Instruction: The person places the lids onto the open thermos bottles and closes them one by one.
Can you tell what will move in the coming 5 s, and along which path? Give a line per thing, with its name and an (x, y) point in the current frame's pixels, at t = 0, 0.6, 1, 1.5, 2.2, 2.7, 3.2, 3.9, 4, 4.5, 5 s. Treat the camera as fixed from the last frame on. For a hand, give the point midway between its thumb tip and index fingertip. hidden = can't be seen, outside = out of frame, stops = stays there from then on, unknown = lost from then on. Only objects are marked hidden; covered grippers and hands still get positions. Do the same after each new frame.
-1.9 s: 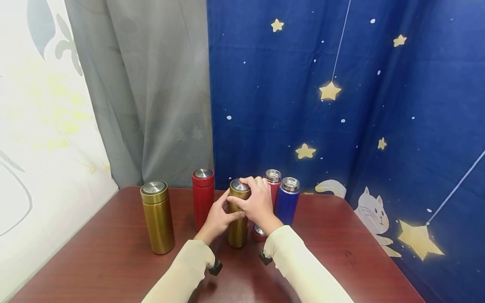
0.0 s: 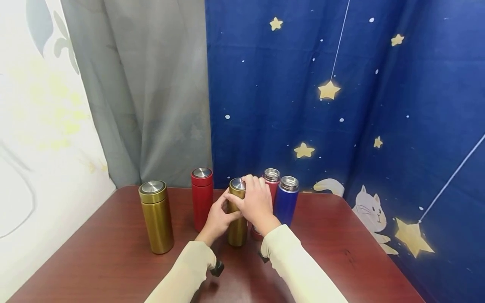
gold thermos bottle: (237, 222) (238, 222) (237, 222) (237, 222) (238, 223) (236, 223) (237, 223) (237, 220) (237, 219) (237, 216) (236, 211)
right hand: (230, 188) (233, 188) (231, 189) (231, 188) (231, 188) (229, 188) (229, 186) (227, 181) (227, 180) (228, 178) (240, 192)

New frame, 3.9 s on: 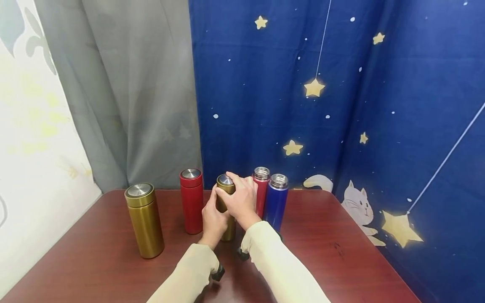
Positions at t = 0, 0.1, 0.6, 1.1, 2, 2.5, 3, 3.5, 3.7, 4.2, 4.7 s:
gold thermos bottle: (228, 220) (228, 219) (228, 216) (227, 211) (226, 205) stops
red thermos lid: (251, 229) (251, 229) (251, 229) (251, 229) (249, 226) (248, 229) (248, 230) (249, 231) (251, 232) (259, 230) (262, 229)
left hand: (221, 195) (221, 194) (220, 194) (219, 193) (237, 195) (245, 193) (247, 189) (251, 188) (252, 190) (251, 191) (250, 195)
right hand: (216, 181) (216, 180) (217, 178) (230, 192) (239, 222) (237, 230) (240, 234) (242, 234) (242, 235) (248, 229) (252, 228)

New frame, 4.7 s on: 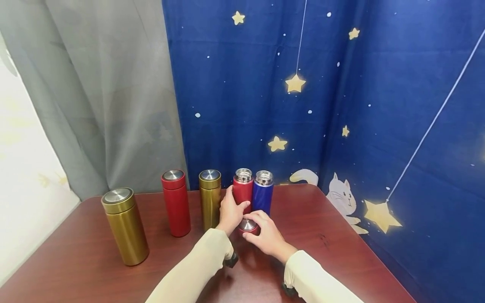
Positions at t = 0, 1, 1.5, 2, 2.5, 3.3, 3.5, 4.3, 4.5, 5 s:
red thermos bottle: (242, 195) (240, 207) (238, 210) (237, 211) (236, 213) stops
red thermos lid: (248, 227) (256, 217) (258, 205) (254, 189) (246, 183) (237, 184) stops
left hand: (236, 193) (233, 201) (232, 205) (231, 207) (231, 207) (230, 207) (232, 206) (235, 196) stops
right hand: (239, 227) (249, 212) (255, 201) (248, 189) (239, 181) (229, 184) stops

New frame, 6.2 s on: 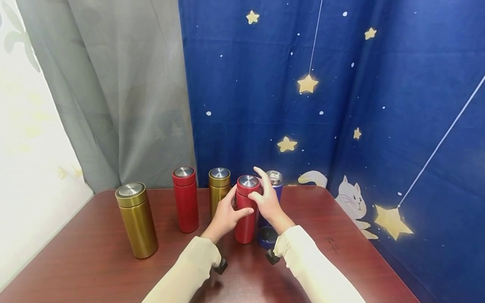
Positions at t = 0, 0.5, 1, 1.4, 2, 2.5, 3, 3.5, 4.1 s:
right hand: (247, 181) (253, 187) (244, 184) (241, 186) stops

